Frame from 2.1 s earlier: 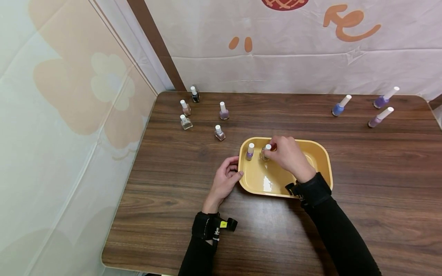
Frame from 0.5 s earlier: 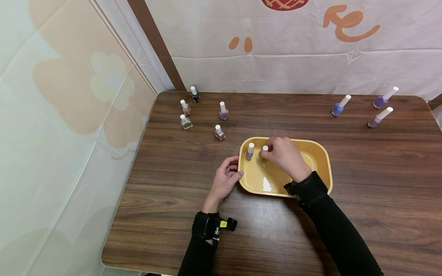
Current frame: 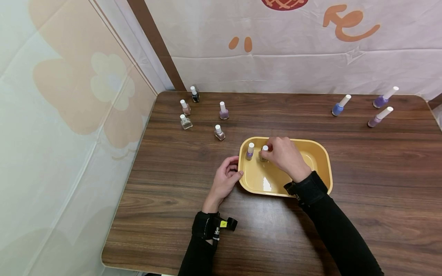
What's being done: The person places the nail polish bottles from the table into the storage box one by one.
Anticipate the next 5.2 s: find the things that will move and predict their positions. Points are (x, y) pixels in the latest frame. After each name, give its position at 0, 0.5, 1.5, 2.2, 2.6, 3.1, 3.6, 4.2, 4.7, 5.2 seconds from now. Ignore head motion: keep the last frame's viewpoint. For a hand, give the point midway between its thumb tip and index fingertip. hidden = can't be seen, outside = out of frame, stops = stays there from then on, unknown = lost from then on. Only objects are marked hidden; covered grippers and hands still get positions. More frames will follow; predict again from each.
right hand: (258, 154) (258, 154) (262, 145) (291, 133) (318, 121) (331, 116) (333, 113) (332, 110) (331, 107) (330, 106)

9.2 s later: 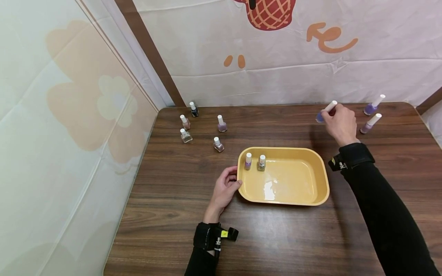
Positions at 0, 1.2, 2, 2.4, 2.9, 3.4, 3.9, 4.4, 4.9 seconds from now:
blue nail polish bottle: (326, 112) (319, 111) (315, 111) (311, 113) (306, 118) (301, 122) (297, 127) (291, 132) (289, 137)
right hand: (318, 113) (311, 111) (306, 111) (302, 114) (298, 119) (293, 123) (289, 128) (283, 134) (281, 139)

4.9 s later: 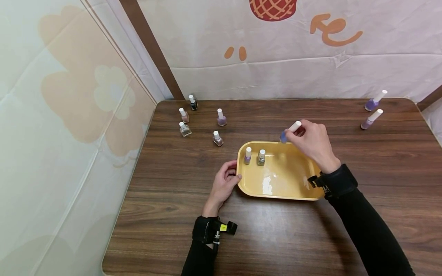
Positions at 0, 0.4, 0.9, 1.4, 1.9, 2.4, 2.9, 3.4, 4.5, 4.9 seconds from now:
blue nail polish bottle: (290, 132) (288, 135) (286, 139) (285, 143) (282, 146) (280, 149) (279, 151) (278, 152) stops
right hand: (282, 134) (281, 136) (279, 140) (278, 144) (277, 147) (273, 151) (273, 153) stops

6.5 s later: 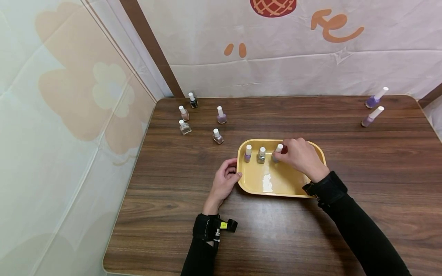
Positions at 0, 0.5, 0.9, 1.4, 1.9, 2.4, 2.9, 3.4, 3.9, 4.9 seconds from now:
right hand: (271, 154) (272, 153) (272, 153) (275, 150) (285, 141) (308, 129) (330, 124) (348, 125) (360, 124) (362, 118)

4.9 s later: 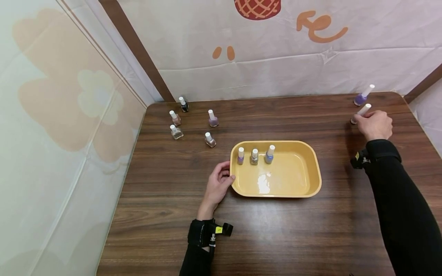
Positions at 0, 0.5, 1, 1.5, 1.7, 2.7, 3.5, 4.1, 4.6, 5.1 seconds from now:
mauve pink nail polish bottle: (360, 114) (360, 114) (360, 114) (360, 114) (360, 114) (361, 111) (359, 111) (350, 110) (343, 111) (338, 110)
right hand: (350, 116) (349, 115) (350, 115) (349, 116) (350, 116) (352, 113) (349, 114) (341, 113) (335, 112) (329, 111)

